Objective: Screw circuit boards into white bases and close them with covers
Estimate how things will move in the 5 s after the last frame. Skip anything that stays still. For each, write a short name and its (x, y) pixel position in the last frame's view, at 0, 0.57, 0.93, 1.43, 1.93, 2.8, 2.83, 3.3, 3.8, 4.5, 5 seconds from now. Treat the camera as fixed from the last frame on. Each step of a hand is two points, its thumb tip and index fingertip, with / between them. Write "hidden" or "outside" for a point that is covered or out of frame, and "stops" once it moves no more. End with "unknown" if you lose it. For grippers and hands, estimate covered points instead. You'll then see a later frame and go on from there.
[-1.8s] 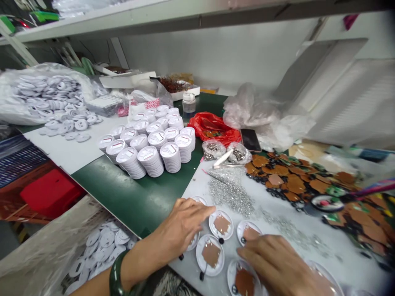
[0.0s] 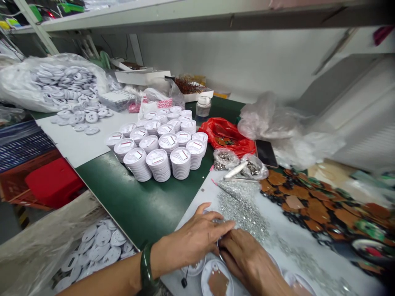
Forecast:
left hand: (220, 245)/(239, 226) (220, 244)/(237, 226) (220, 243)/(235, 229) (217, 239)/(237, 229) (203, 285)/(230, 279) (206, 279)/(224, 264) (206, 279)/(225, 264) (206, 283)/(225, 263) (172, 287)/(183, 242) (185, 275)/(190, 230) (186, 275)/(190, 231)
right hand: (226, 243)/(219, 246) (226, 243)/(220, 247) (226, 244)/(218, 246) (237, 265)/(222, 250) outside unknown

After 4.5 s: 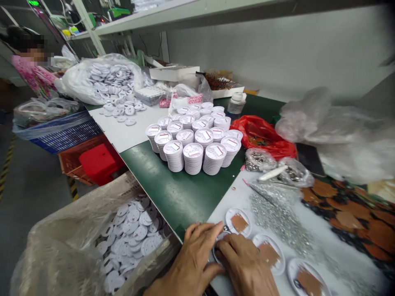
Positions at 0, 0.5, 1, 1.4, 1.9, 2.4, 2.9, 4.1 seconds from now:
left hand: (216, 265)/(225, 224) (216, 266)/(225, 225) (213, 264)/(224, 228) (214, 263)/(222, 228) (213, 220)/(229, 200) (221, 221)/(240, 203) (228, 228)/(240, 203) (225, 223)/(238, 204)
right hand: (228, 250)/(217, 253) (231, 249)/(211, 236) (226, 250)/(214, 252) (227, 257)/(217, 250) (230, 234)/(225, 235) (229, 230)/(228, 236) (236, 224)/(228, 226) (251, 228)/(235, 217)

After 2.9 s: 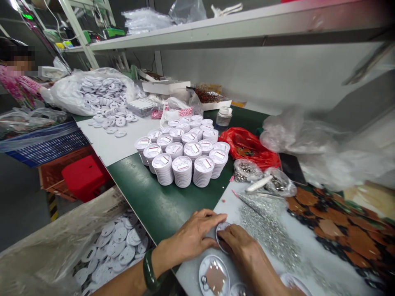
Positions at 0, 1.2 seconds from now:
right hand: (227, 240)/(218, 242) (241, 244)/(225, 232)

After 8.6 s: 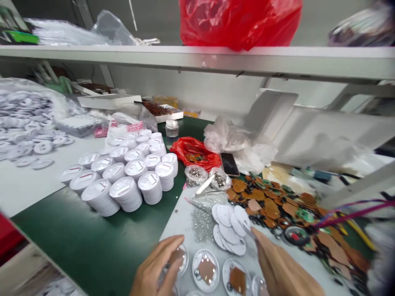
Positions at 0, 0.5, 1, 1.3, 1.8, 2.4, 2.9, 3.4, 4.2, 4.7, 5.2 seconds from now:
white round cover with holes: (243, 219) (195, 280) (191, 259) (181, 257) (178, 256) (172, 250) (180, 257) (181, 257) stops
white round cover with holes: hidden hidden hidden hidden hidden hidden hidden (237, 218) outside outside outside
left hand: (180, 260)/(186, 240) (186, 280)/(187, 283) (152, 262)/(162, 236) (161, 266)/(170, 235) (163, 267)/(173, 239) (170, 253)/(174, 245) (173, 246)/(174, 257) (181, 240)/(182, 245) (169, 292)/(176, 288) outside/(154, 268) outside/(159, 268)

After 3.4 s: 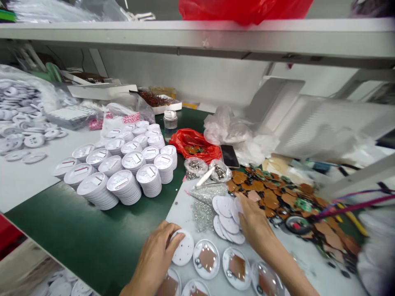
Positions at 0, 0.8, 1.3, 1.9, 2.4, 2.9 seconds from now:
white round cover with holes: (237, 210) outside outside (166, 294) (160, 295) outside
left hand: (181, 232)/(182, 237) (170, 283)/(177, 278) outside/(155, 259) outside/(159, 259) outside/(155, 268) outside/(159, 272)

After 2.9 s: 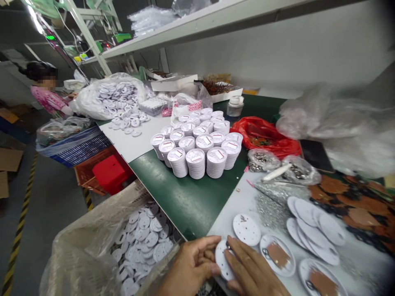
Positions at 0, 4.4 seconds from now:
white round cover with holes: (227, 259) (253, 257)
left hand: (221, 273)/(223, 240) outside/(262, 250)
right hand: (233, 274)/(224, 253) outside/(290, 291)

